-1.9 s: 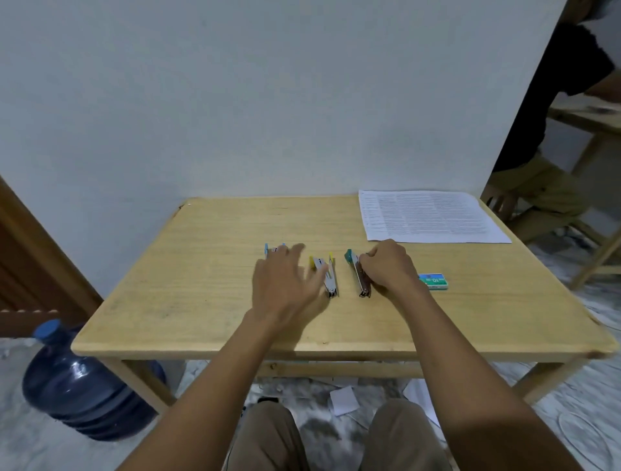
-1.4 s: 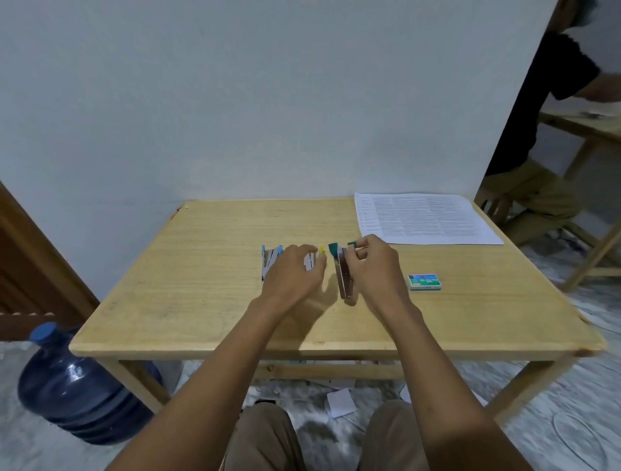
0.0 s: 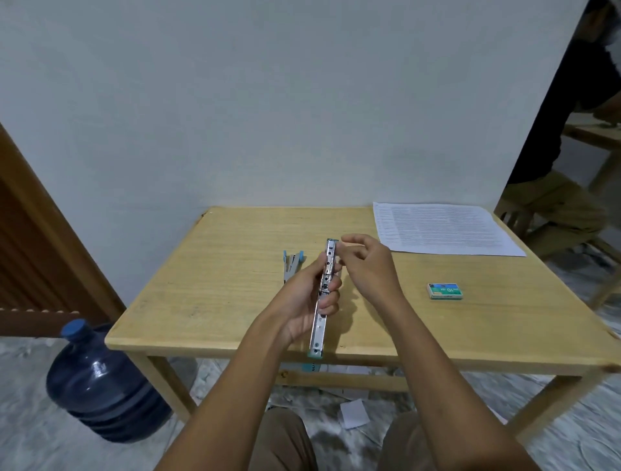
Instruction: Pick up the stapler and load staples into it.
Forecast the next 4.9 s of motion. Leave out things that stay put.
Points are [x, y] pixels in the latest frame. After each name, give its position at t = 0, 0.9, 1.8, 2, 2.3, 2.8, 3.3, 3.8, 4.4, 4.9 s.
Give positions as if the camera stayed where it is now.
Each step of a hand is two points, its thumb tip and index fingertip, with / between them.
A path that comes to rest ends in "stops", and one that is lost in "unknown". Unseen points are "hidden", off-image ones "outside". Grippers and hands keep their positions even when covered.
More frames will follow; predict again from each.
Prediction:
left hand: [328, 252]/[341, 271] [322, 257]/[342, 272] [311, 251]/[329, 271] [313, 254]/[327, 274] [314, 254]/[330, 272] [316, 256]/[329, 271] [322, 256]/[336, 273] [326, 260]/[335, 278] [325, 256]/[335, 274] [331, 257]/[340, 277]
right hand: [337, 242]/[340, 239] [327, 269]/[320, 262] [318, 285]/[318, 280] [326, 266]/[319, 258] [317, 259]/[311, 242] [324, 267]/[312, 281] [337, 263]/[319, 263] [340, 266]/[326, 274] [339, 259]/[326, 270] [372, 259]/[340, 266]

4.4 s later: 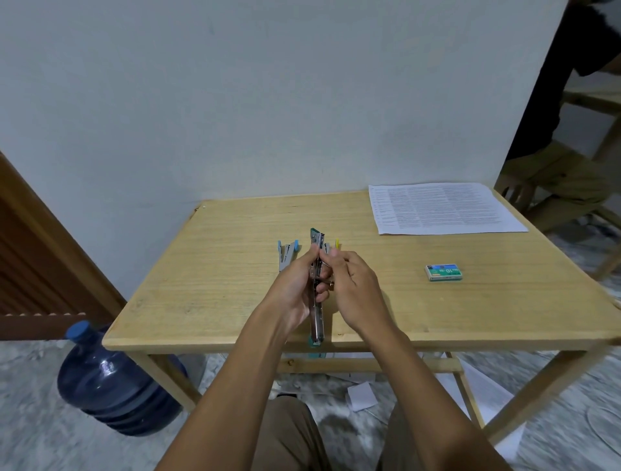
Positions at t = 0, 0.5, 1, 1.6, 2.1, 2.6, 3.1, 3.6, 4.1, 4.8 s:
green-tipped metal stapler: [316, 286] [319, 286] [345, 246] [326, 290] [359, 268] [362, 272] [331, 294] stops
left hand: [319, 244]/[330, 263] [325, 245]/[335, 265] [349, 241]/[348, 260] [335, 249]/[342, 265] [360, 261]/[355, 284] [358, 263]/[353, 287] [440, 278]/[425, 260] [442, 277]/[430, 263] [428, 278]/[422, 266] [428, 279]/[421, 267]
right hand: [332, 247]/[320, 258] [367, 244]/[335, 254] [357, 257]/[341, 240] [376, 268]/[362, 271] [420, 259]/[410, 255] [451, 269]/[453, 258] [463, 265]/[458, 268] [450, 265]/[452, 255] [454, 268]/[448, 257] [418, 272]/[431, 278]

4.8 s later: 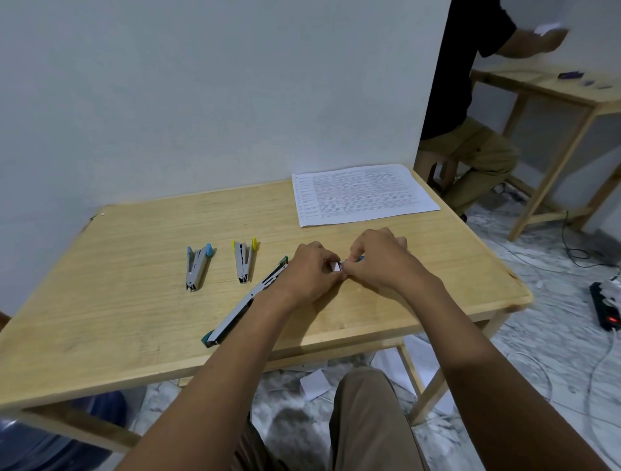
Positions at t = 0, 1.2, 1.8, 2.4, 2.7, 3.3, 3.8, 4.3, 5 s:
green-tipped metal stapler: [246, 301] [246, 301] [276, 270] [239, 288] [236, 291] [233, 297] [233, 299] [234, 311] [239, 312]
small green and blue staple box: [349, 262] [365, 264] stops
short strip of staples: hidden [376, 248] [324, 260] [267, 258] [258, 254] [250, 266] [249, 269] hidden hidden
left hand: [347, 270]/[341, 258] [351, 259]/[338, 240] [274, 275]/[264, 287] [259, 242]/[272, 260] [252, 246]/[266, 265] [248, 251]/[273, 255] [247, 253]/[271, 255] [253, 267]/[265, 281] [252, 269]/[267, 282]
right hand: [337, 264]/[350, 269] [378, 243]/[378, 250] [329, 261]/[327, 261] [274, 254]/[263, 246] [263, 256]/[252, 249] [255, 259]/[239, 253] [254, 261]/[237, 255] [255, 270]/[259, 267] [263, 279]/[254, 273]

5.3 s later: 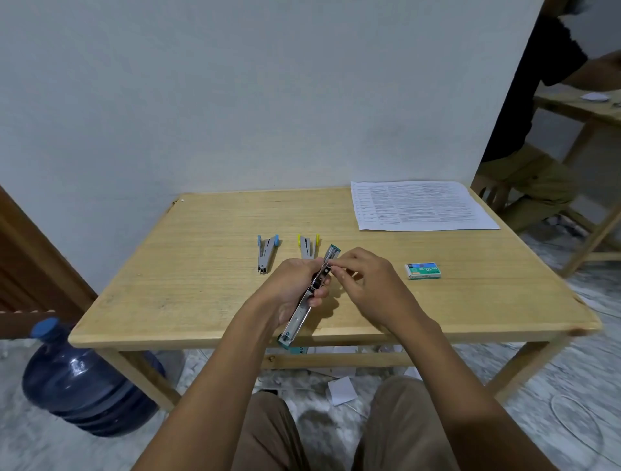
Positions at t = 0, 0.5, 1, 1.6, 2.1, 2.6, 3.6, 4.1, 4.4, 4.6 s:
green-tipped metal stapler: [310, 295] [306, 299] [303, 300] [305, 300] [310, 302] [310, 298] [333, 257] [335, 260] [335, 262] [356, 263]
left hand: [322, 260]/[334, 272] [320, 262]/[328, 277] [318, 267]/[327, 280] [318, 264]/[329, 277] [323, 268]/[333, 282] [320, 261]/[335, 273] [327, 253]/[343, 255] [339, 264]/[349, 263] [339, 266]/[349, 267] [338, 253]/[346, 260]
right hand: [334, 269]/[326, 260] [332, 280]/[322, 275] [339, 282]/[324, 267] [330, 276]/[325, 267] [331, 271]/[326, 271] [329, 271]/[325, 253] [343, 239]/[337, 231] [342, 233]/[325, 246] [341, 236]/[327, 249] [358, 235]/[345, 247]

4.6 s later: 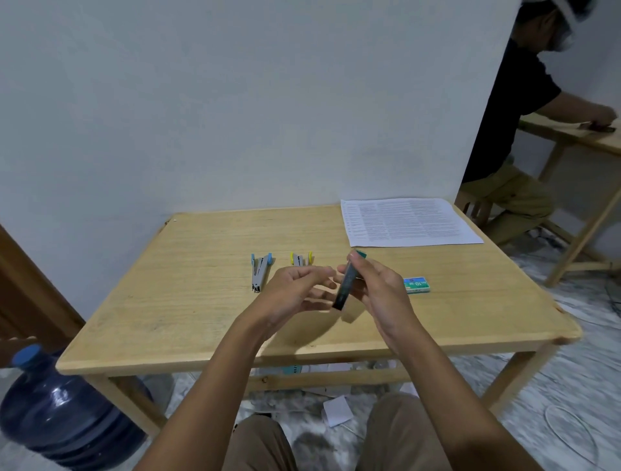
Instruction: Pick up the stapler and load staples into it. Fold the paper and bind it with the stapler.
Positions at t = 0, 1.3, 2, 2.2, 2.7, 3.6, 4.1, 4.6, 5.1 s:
green-tipped metal stapler: [348, 280] [443, 253] [382, 232] [369, 243] [420, 234] [418, 231] [433, 222] [425, 239] [412, 258]
printed white paper: [406, 221] [409, 217] [363, 214] [371, 225] [382, 229] [382, 227] [383, 204] [365, 208] [342, 216]
left hand: [331, 270]/[339, 276] [353, 233]/[351, 233] [317, 219]/[315, 226] [324, 219]/[320, 229] [377, 244]/[373, 240] [402, 249]/[397, 254] [359, 207]/[361, 222] [351, 214]/[344, 213] [334, 227]/[329, 228]
right hand: [350, 252]/[337, 264] [430, 243]/[431, 260] [372, 229]/[383, 238] [362, 245]/[374, 251] [412, 238]/[418, 247] [402, 243]/[409, 241] [403, 211]/[419, 215] [392, 227]/[413, 236] [376, 246]/[385, 245]

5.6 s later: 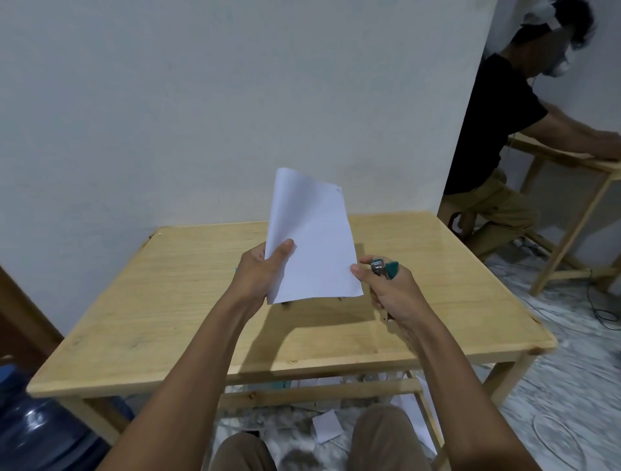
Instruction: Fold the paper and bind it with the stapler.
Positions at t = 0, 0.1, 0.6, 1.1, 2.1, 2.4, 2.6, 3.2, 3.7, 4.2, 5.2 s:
green-tipped metal stapler: [383, 279] [387, 301] [376, 309] [368, 305] [347, 326] [347, 329] [346, 329] [345, 327] [342, 325] [342, 325] [380, 295]
printed white paper: [311, 239] [308, 236] [306, 236] [314, 232] [312, 248] [311, 242] [313, 238] [314, 243] [310, 248] [311, 251] [341, 244]
left hand: [292, 241]/[297, 248] [289, 238]/[293, 245] [288, 239]/[291, 248] [298, 266]/[301, 263] [320, 279]/[317, 269] [318, 279]/[315, 269] [317, 278]/[315, 271] [321, 279]/[320, 278] [317, 279]/[317, 275] [319, 279]/[318, 270] [324, 265]/[323, 256]
right hand: [353, 265]/[358, 264] [361, 271]/[363, 285] [341, 282]/[353, 296] [337, 277]/[348, 291] [338, 289]/[324, 304] [340, 292]/[324, 306] [339, 292]/[325, 306] [334, 285]/[323, 305] [326, 287]/[317, 292] [326, 287]/[319, 293] [354, 273]/[359, 286]

